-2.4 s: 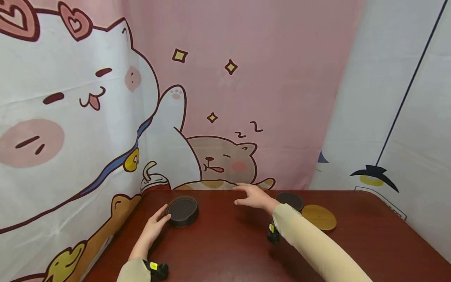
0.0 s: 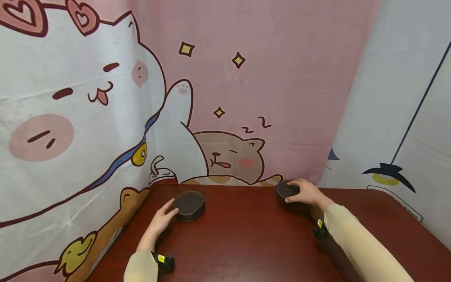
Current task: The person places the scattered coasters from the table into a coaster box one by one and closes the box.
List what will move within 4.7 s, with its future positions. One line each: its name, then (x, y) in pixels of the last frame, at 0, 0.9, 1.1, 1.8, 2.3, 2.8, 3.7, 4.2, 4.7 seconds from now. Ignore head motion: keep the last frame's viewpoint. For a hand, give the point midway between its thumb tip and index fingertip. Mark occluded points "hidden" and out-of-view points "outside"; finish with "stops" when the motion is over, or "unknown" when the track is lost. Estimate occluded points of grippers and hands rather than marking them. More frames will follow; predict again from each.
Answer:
dark round coaster: (288, 190) (267, 185) (257, 190) (222, 194) (201, 201) (191, 202) stops
right hand: (292, 193) (269, 189) (261, 193) (225, 198) (205, 205) (197, 207) (190, 208) (208, 216) (267, 210)

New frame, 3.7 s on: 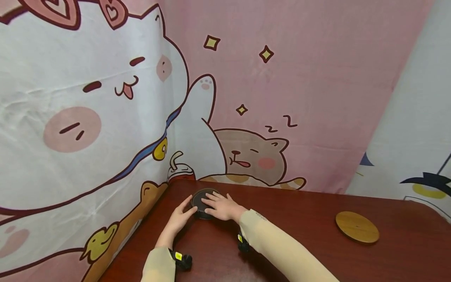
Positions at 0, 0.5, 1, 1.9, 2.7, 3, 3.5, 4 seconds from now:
round wooden box lid: (357, 227) (357, 227) (357, 227) (357, 227) (356, 224) (356, 223) (350, 214) (346, 214)
right hand: (208, 206) (226, 217) (290, 216) (349, 222) (352, 224) (352, 223) (347, 214) (343, 216)

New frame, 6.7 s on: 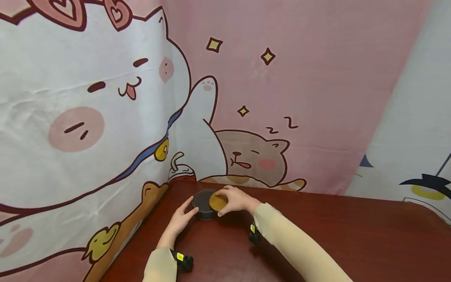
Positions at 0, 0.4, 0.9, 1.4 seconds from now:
round wooden box lid: (220, 201) (211, 201) (207, 199) (206, 199)
right hand: (221, 205) (214, 206) (211, 205) (209, 205)

